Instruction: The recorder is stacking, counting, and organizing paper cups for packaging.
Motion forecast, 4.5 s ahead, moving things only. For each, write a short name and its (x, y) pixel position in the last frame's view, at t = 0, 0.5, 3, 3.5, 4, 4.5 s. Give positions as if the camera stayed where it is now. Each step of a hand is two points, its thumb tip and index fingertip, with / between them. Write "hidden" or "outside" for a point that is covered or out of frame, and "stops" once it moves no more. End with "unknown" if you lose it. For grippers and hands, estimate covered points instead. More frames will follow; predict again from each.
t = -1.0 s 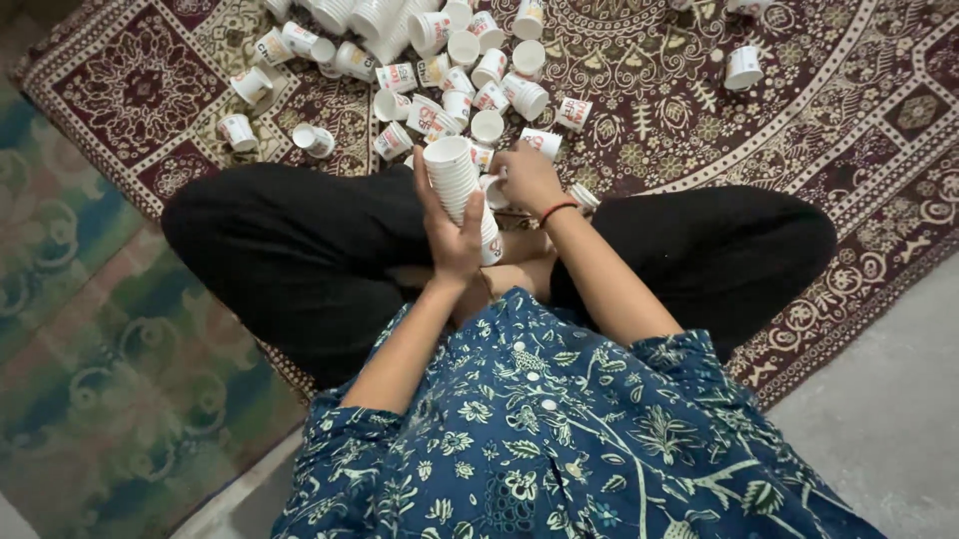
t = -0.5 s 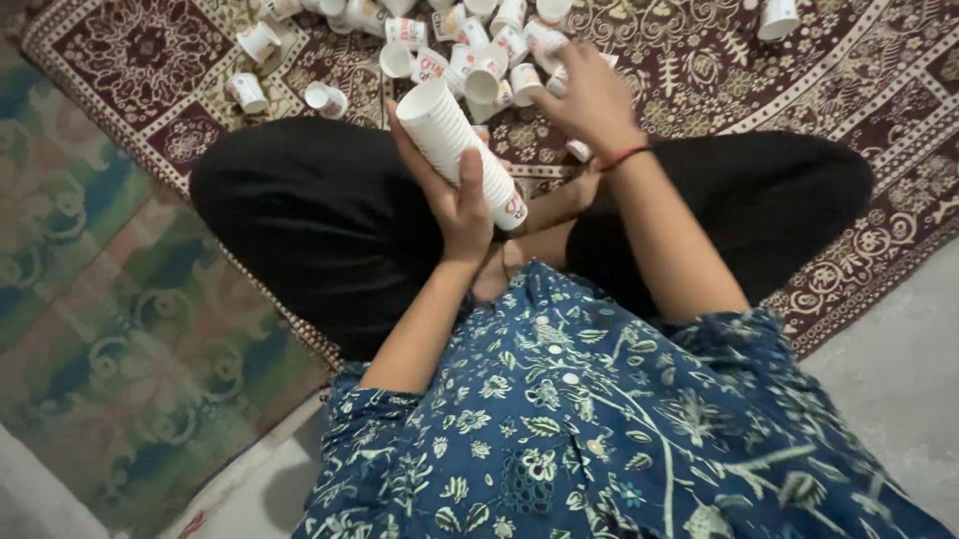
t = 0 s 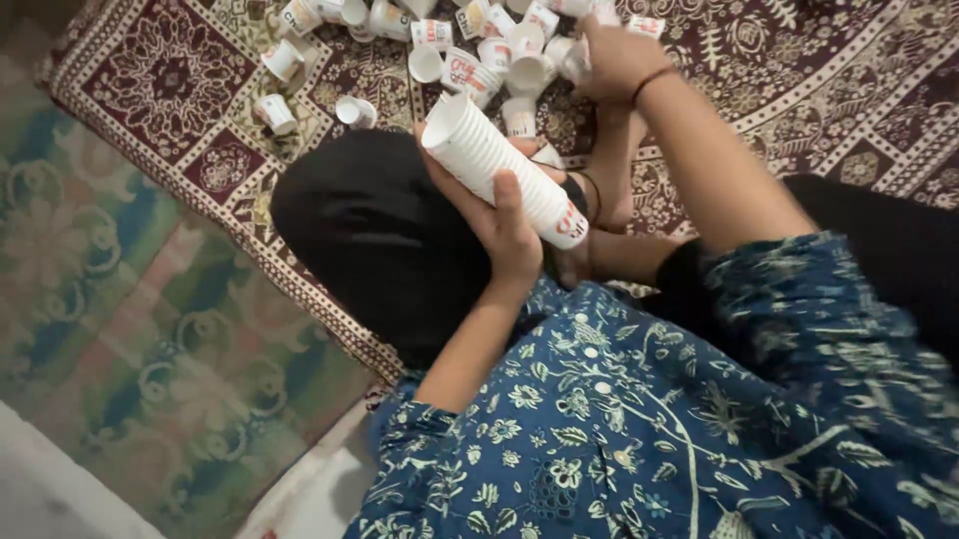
tall stack of white paper cups: (505, 171) (522, 128) (522, 114) (515, 144) (487, 164) (478, 154)
clear plastic sleeve: hidden hidden hidden (693, 166) (739, 108) outside
left hand: (509, 174)/(424, 132) (525, 114)/(449, 80) (538, 107)/(456, 76) (498, 139)/(432, 104) (466, 150)/(393, 127) (449, 146)/(382, 136)
right hand: (583, 91)/(586, 19) outside unknown

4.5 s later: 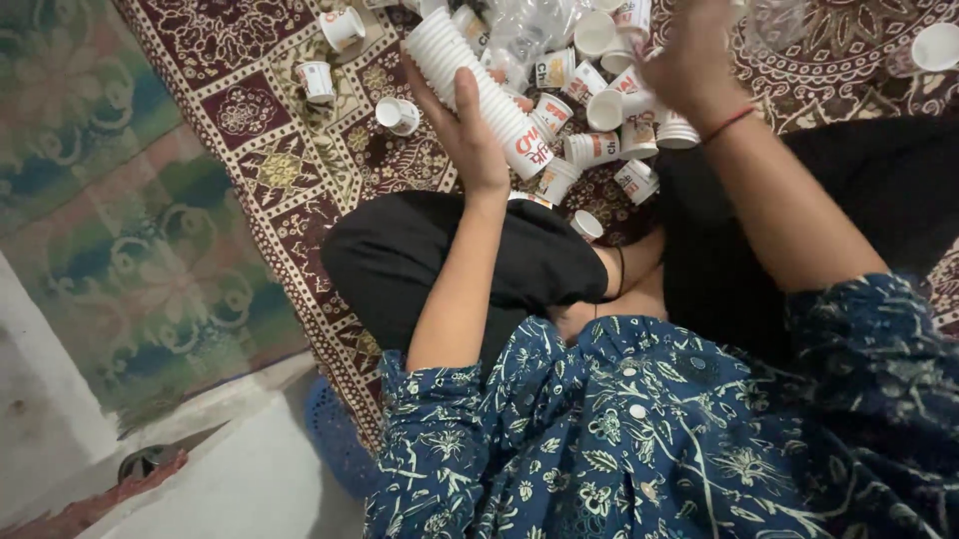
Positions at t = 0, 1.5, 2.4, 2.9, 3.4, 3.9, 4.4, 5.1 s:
tall stack of white paper cups: (479, 96) (509, 99) (433, 75) (454, 91) (464, 93) (496, 100) (514, 77) (522, 70)
crumpled clear plastic sleeve: (524, 30) (587, 56) (560, 72) (539, 126) hidden hidden hidden hidden
white printed paper cup: hidden hidden (544, 207) (589, 187) (567, 136) (560, 145) hidden hidden
left hand: (456, 81)/(404, 59) (494, 89)/(439, 50) (435, 84)/(368, 75) (419, 96)/(360, 83) (466, 96)/(393, 82) (514, 114)/(426, 85) (540, 102)/(417, 65) (574, 122)/(442, 47)
right hand: (641, 45)/outside (646, 28)/(608, 35) (563, 92)/(544, 89) (585, 215)/(585, 172) (594, 105)/(559, 115) (576, 113)/(525, 115) (601, 88)/(561, 84) (599, 97)/(581, 95)

